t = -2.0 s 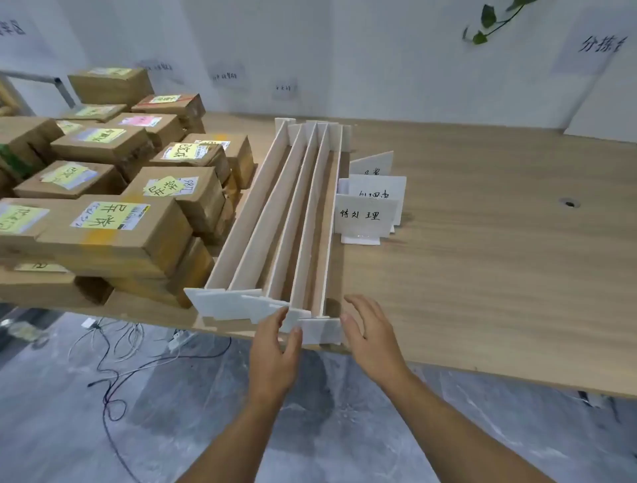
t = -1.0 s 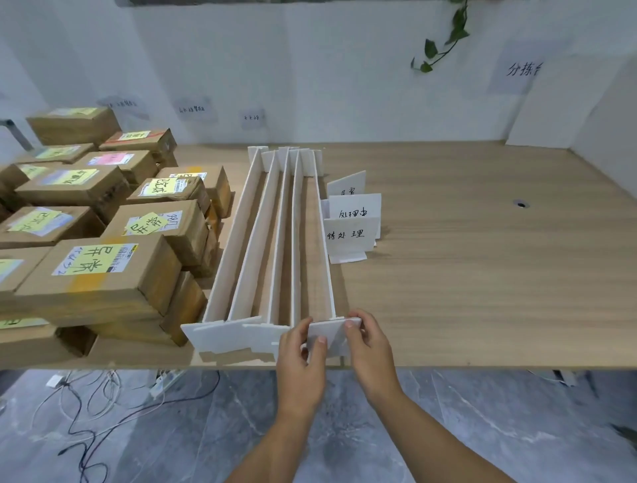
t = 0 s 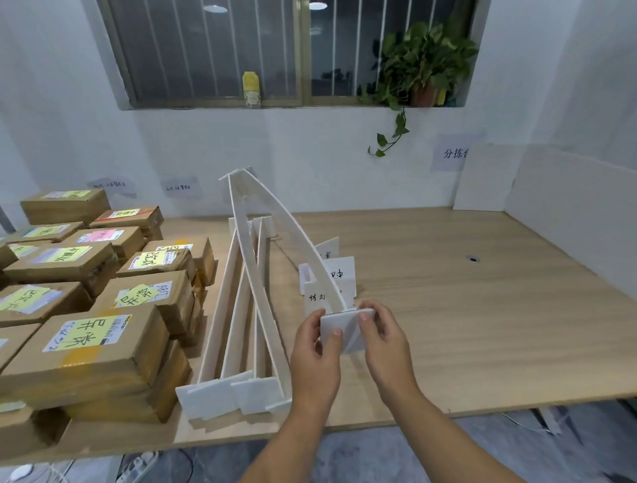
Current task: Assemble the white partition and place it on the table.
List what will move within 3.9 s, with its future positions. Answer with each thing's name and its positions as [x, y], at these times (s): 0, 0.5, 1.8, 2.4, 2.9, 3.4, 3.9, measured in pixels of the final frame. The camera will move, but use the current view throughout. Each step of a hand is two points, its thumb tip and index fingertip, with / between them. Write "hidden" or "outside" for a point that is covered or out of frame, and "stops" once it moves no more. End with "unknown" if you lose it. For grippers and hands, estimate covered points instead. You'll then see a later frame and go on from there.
long white partition strip: [297, 231] [317, 223] [359, 285] [359, 285] [359, 285] [357, 283] [359, 278]
long white partition strip: [255, 284] [256, 282] [288, 293] [288, 293] [288, 293] [298, 288] [298, 289]
left hand: [334, 327]/[324, 309] [385, 312]/[377, 286] [431, 321]/[428, 306] [343, 238]/[340, 230] [320, 218]/[316, 212] [315, 218]/[315, 215] [314, 217]/[314, 217]
right hand: [362, 315]/[357, 306] [417, 298]/[408, 295] [458, 310]/[450, 306] [370, 244]/[367, 242] [336, 217]/[335, 215] [325, 220]/[324, 216] [328, 222]/[327, 221]

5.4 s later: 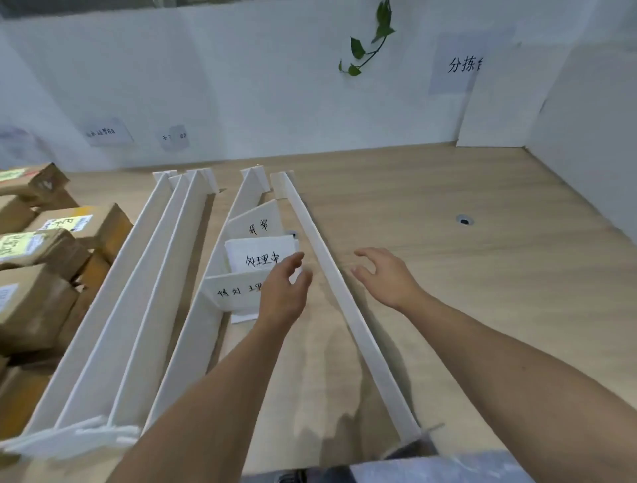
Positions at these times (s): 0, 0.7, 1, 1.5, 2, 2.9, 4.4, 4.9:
long white partition strip: [333, 274] [340, 276] [356, 283] [476, 238] [588, 231] outside [590, 253] [590, 254]
left hand: [307, 271]/[302, 254] [401, 444]/[402, 426] [420, 440]/[426, 419] [540, 399]/[537, 375] outside outside outside outside
right hand: [353, 267]/[356, 253] [434, 429]/[420, 422] [449, 432]/[437, 432] [571, 394]/[560, 382] outside outside outside outside

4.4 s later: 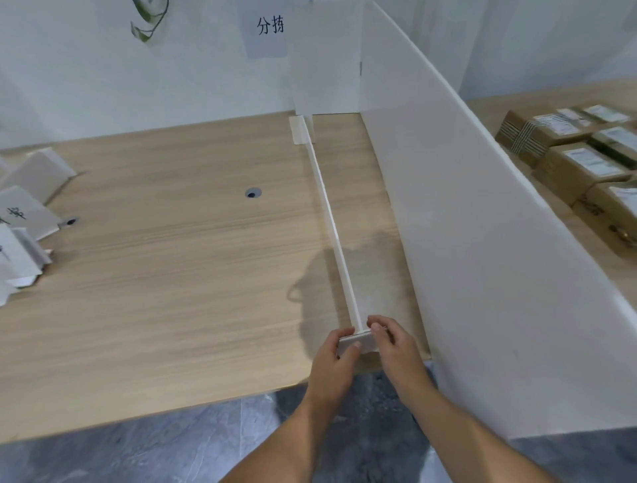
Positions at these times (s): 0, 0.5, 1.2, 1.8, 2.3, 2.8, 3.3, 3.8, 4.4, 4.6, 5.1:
long white partition strip: [330, 219] [336, 220] [343, 213] stops
long white partition strip: [35, 177] [35, 177] [35, 177] [35, 177] [35, 177] [35, 177] [20, 271] [27, 254] [2, 205] outside [69, 166]
left hand: [356, 342]/[358, 329] [360, 352]/[361, 337] [337, 344]/[331, 321] [126, 326]/[122, 298] outside outside outside outside outside outside outside
right hand: [374, 324]/[366, 318] [380, 336]/[372, 329] [382, 318]/[378, 305] [198, 294]/[202, 276] outside outside outside outside outside outside outside

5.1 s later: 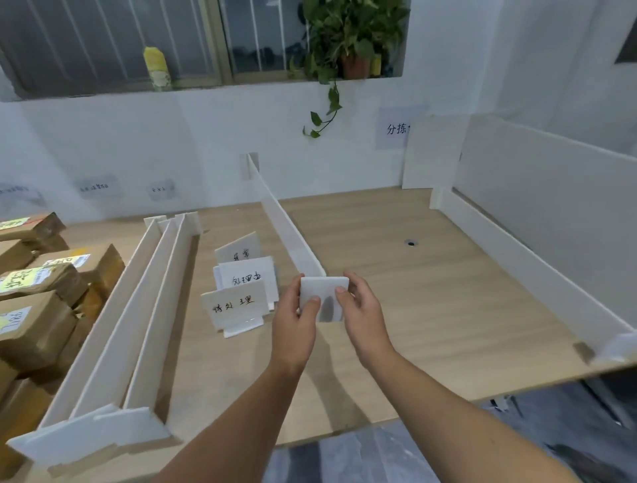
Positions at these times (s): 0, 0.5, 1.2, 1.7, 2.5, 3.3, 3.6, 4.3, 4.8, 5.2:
long white partition strip: [282, 219] [376, 231] [438, 235] [455, 265] [467, 259] [474, 269] [477, 270] [377, 246] stops
left hand: [316, 296]/[310, 274] [433, 294]/[420, 280] [489, 301]/[483, 298] [502, 341]/[510, 348] [508, 325]/[507, 323] [516, 354]/[516, 348] [517, 355]/[516, 349] [480, 322]/[469, 311] [321, 348]/[311, 332] [155, 431]/[146, 415]
right hand: [339, 289]/[339, 275] [449, 289]/[448, 277] [501, 291]/[497, 294] [521, 340]/[514, 339] [519, 338]/[507, 330] [538, 350]/[525, 346] [540, 351]/[526, 351] [513, 304]/[498, 294] [359, 328]/[347, 315] [224, 396]/[213, 385]

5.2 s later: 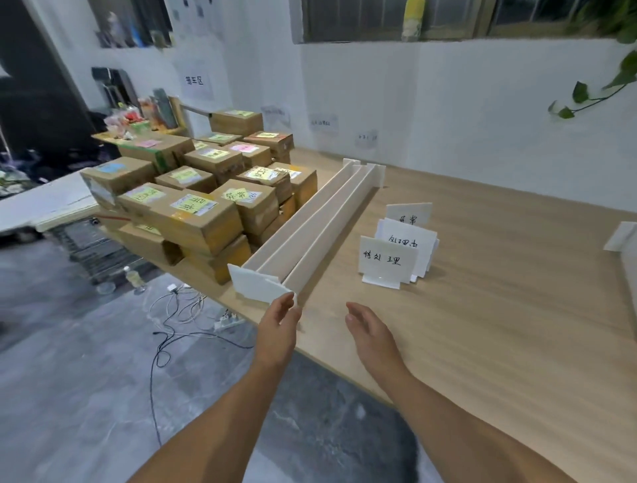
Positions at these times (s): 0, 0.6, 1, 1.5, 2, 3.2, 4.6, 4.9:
long white partition strip: [333, 227] [333, 227] [330, 229] [339, 226] [358, 200] [497, 257] [474, 295] [476, 297]
left hand: [296, 307]/[295, 294] [264, 283]/[263, 276] [271, 287]/[273, 281] [282, 272]/[286, 276] [296, 237]/[302, 234] [486, 317]/[493, 321] [444, 390]/[449, 389] [445, 384]/[444, 376]
right hand: [346, 318]/[342, 305] [295, 284]/[295, 279] [291, 291]/[289, 287] [298, 280]/[303, 277] [320, 256]/[327, 245] [524, 342]/[519, 335] [472, 406]/[473, 390] [481, 401]/[482, 385]

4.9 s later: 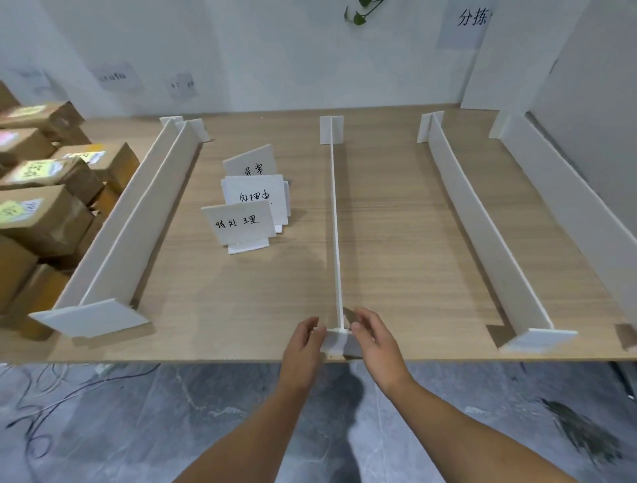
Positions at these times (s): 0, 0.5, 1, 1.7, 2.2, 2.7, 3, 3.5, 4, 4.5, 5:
long white partition strip: [144, 209] [144, 209] [144, 209] [143, 210] [170, 211] [195, 211] [216, 208] [211, 216] [211, 216] [205, 216] [205, 216]
left hand: [322, 325]/[321, 315] [244, 292]/[244, 280] [81, 301]/[72, 291] [93, 312]/[94, 300] [125, 302]/[133, 295] [194, 304]/[195, 293] [197, 305]/[202, 294] [164, 319]/[170, 319] [164, 315]/[171, 311] [162, 290]/[169, 286] [39, 293]/[35, 280]
right hand: [353, 322]/[350, 309] [298, 284]/[294, 270] [161, 294]/[160, 283] [127, 308]/[122, 310] [186, 296]/[177, 297] [239, 313]/[230, 311] [241, 321]/[233, 319] [211, 314]/[207, 306] [212, 313]/[210, 305] [207, 308]/[204, 302] [116, 282]/[120, 272]

